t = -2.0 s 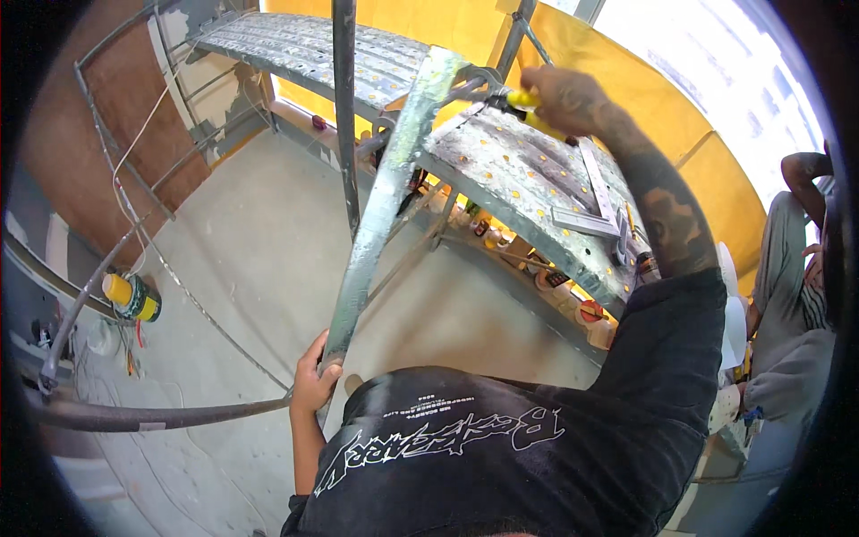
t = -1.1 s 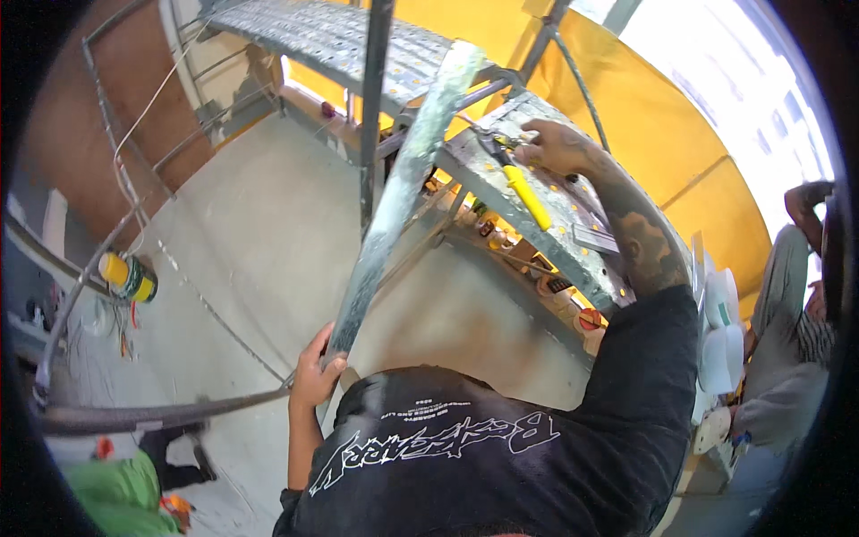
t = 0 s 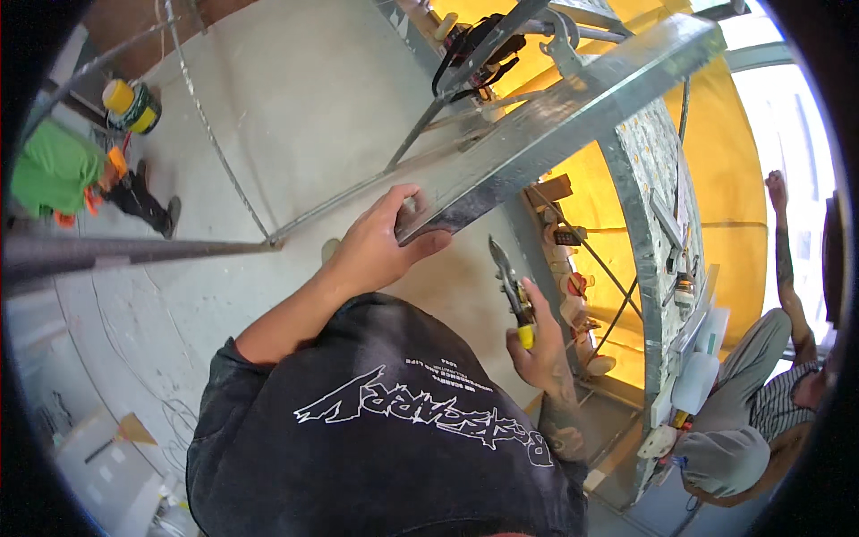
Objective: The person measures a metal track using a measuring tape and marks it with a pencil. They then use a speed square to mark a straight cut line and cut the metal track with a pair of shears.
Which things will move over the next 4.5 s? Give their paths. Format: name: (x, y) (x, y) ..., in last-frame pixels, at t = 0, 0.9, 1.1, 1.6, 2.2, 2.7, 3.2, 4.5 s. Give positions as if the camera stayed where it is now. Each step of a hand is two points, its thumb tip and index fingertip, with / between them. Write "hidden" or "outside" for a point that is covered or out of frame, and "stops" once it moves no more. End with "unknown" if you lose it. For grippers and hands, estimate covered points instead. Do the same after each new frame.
long silver metal track: (503, 158) (534, 285) (534, 283) (520, 273) (510, 269) (509, 266) (506, 267) (513, 259)
yellow-handled metal shears: (515, 295) (539, 336) (540, 336) (532, 330) (524, 327) stops
left hand: (441, 236)/(420, 191) (498, 338)/(460, 311) (495, 335)/(459, 306) (483, 327)/(449, 298) (474, 325)/(438, 299) (474, 322)/(437, 296) (475, 329)/(436, 294) (465, 319)/(433, 279)
right hand: (518, 334)/(531, 278) (537, 373)/(542, 321) (538, 371)/(542, 320) (534, 369)/(534, 315) (527, 367)/(524, 309) (529, 367)/(524, 307) stops

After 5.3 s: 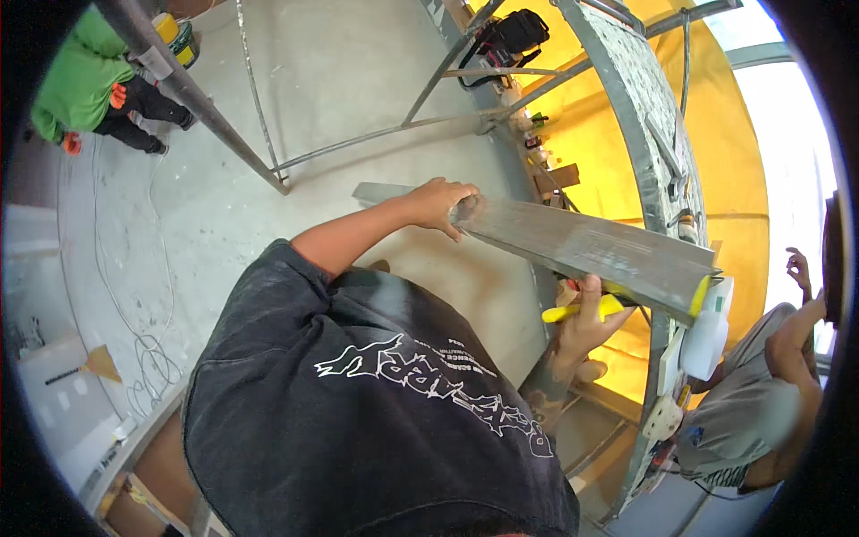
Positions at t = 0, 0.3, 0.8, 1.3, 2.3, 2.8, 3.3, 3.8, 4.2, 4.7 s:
long silver metal track: (526, 231) (485, 251) (416, 294) (358, 294) (325, 242) (377, 132) (394, 82) (462, 38) (463, 47) (468, 47)
yellow-handled metal shears: (580, 303) (495, 308) (426, 343) (394, 345) (460, 337) (443, 271) (452, 234) (466, 147) (450, 136) (451, 132)
left hand: (456, 237)/(476, 192) (431, 238)/(445, 203) (388, 255)/(407, 230) (363, 240)/(380, 264) (259, 381)/(238, 349) (250, 354)/(226, 329) (294, 153)/(298, 94) (357, 86)/(383, 25) (383, 95)/(397, 41) (384, 91)/(405, 41)
right hand: (590, 274)/(624, 267) (484, 291)/(520, 280) (382, 339)/(425, 324) (362, 365)/(404, 326) (437, 353)/(468, 328) (419, 279)/(458, 252) (430, 247)/(462, 216) (461, 171)/(475, 124) (445, 165)/(454, 108) (446, 165)/(457, 103)

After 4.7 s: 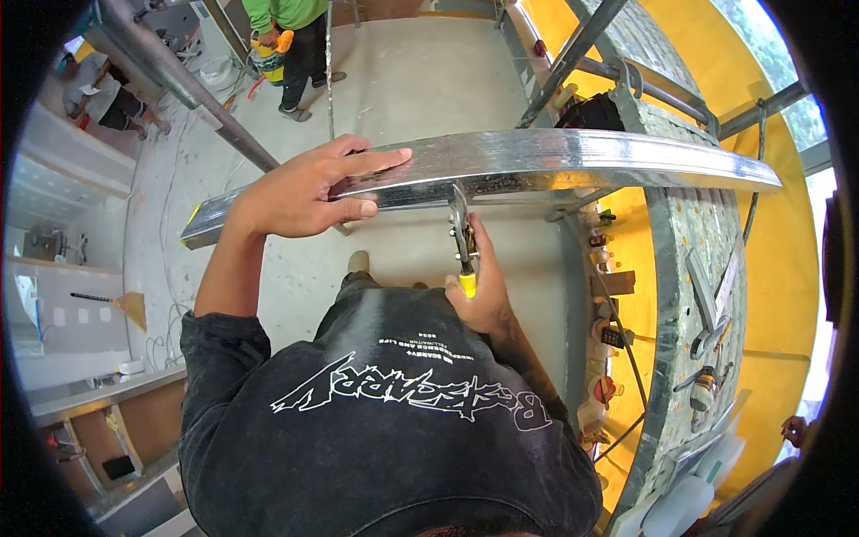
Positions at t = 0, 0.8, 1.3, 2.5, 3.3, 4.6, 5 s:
long silver metal track: (472, 164) (476, 162) (477, 159) (474, 157) (473, 149) (618, 241) (616, 210)
yellow-handled metal shears: (463, 243) (464, 242) (463, 240) (467, 235) (510, 258) (563, 373) (590, 351)
left hand: (373, 208)/(406, 152) (375, 211)/(404, 151) (377, 209)/(407, 149) (377, 203)/(408, 147) (373, 153)/(372, 146) (538, 237)/(537, 211) (548, 214)/(544, 197)
right hand: (451, 276)/(477, 213) (451, 276)/(478, 213) (449, 272)/(477, 211) (453, 261)/(469, 223) (494, 308)/(505, 237) (524, 415)/(606, 367) (552, 405)/(622, 335)

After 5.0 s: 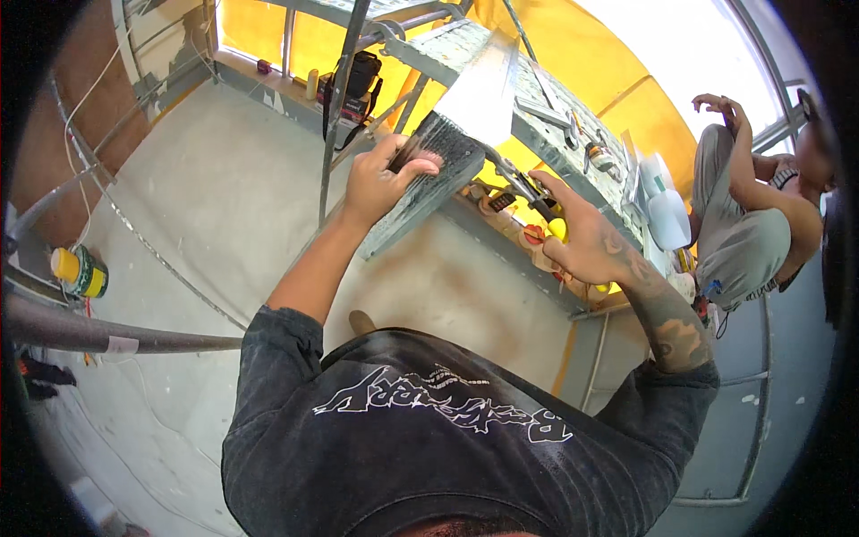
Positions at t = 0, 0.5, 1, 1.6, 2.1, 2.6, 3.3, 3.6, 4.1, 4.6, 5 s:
long silver metal track: (470, 118) (467, 112) (467, 107) (460, 102) (461, 98) (463, 100) (469, 102) (470, 99) (502, 111) stops
short metal track piece: hidden hidden hidden hidden hidden hidden hidden hidden (399, 211) (322, 223) (301, 261)
yellow-handled metal shears: (533, 196) (532, 187) (525, 187) (512, 176) (511, 170) (506, 172) (504, 171) (494, 169) (480, 163) (479, 285) (496, 330)
left hand: (433, 157)/(420, 150) (430, 154)/(417, 148) (429, 154)/(415, 144) (436, 182)/(397, 124) (433, 189)/(395, 125) (432, 193)/(398, 126) (425, 201)/(399, 132) (422, 203)/(397, 134) (424, 207)/(396, 137) (330, 199)/(313, 135) (240, 215)/(278, 124)
right hand: (549, 238)/(538, 173) (555, 227)/(534, 164) (537, 222)/(530, 175) (530, 215)/(522, 167) (532, 212)/(521, 163) (527, 210)/(513, 160) (521, 213)/(508, 166) (514, 208)/(505, 160) (494, 206)/(493, 160) (472, 318)/(484, 263) (478, 361)/(500, 308)

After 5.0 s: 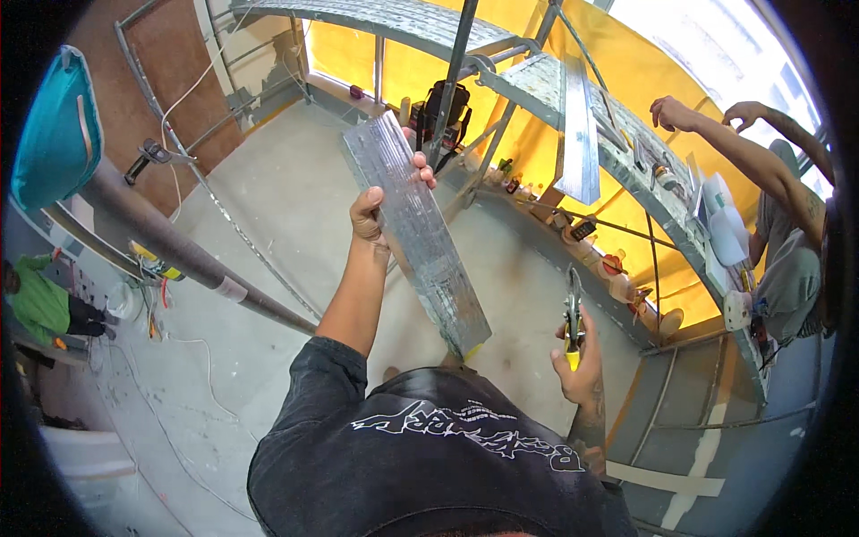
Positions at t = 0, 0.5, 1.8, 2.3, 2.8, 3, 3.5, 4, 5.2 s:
long silver metal track: (578, 132) (578, 132) (578, 132) (578, 132) (578, 132) (578, 132) (583, 132) (582, 123) (436, 339)
short metal track piece: (419, 239) (441, 252) (704, 90) (715, 116) (714, 88) (698, 83) stops
yellow-handled metal shears: (573, 322) (609, 331) (663, 403) (649, 420) (647, 409) (646, 402) (648, 375) (644, 373) (603, 372)
left hand: (377, 191)/(404, 132) (417, 235)/(438, 152) (728, 88)/(717, 38) (735, 131)/(725, 77) (704, 101)/(712, 66) (640, 90)/(637, 68) (588, 135)/(548, 94) (547, 143)/(521, 110) (389, 411)/(371, 370)
right hand: (556, 351)/(578, 303) (592, 355)/(616, 306) (647, 417)/(676, 398) (632, 430)/(659, 419) (629, 423)/(659, 408) (628, 417)/(659, 399) (633, 394)/(663, 364) (628, 394)/(658, 362) (588, 396)/(614, 358)

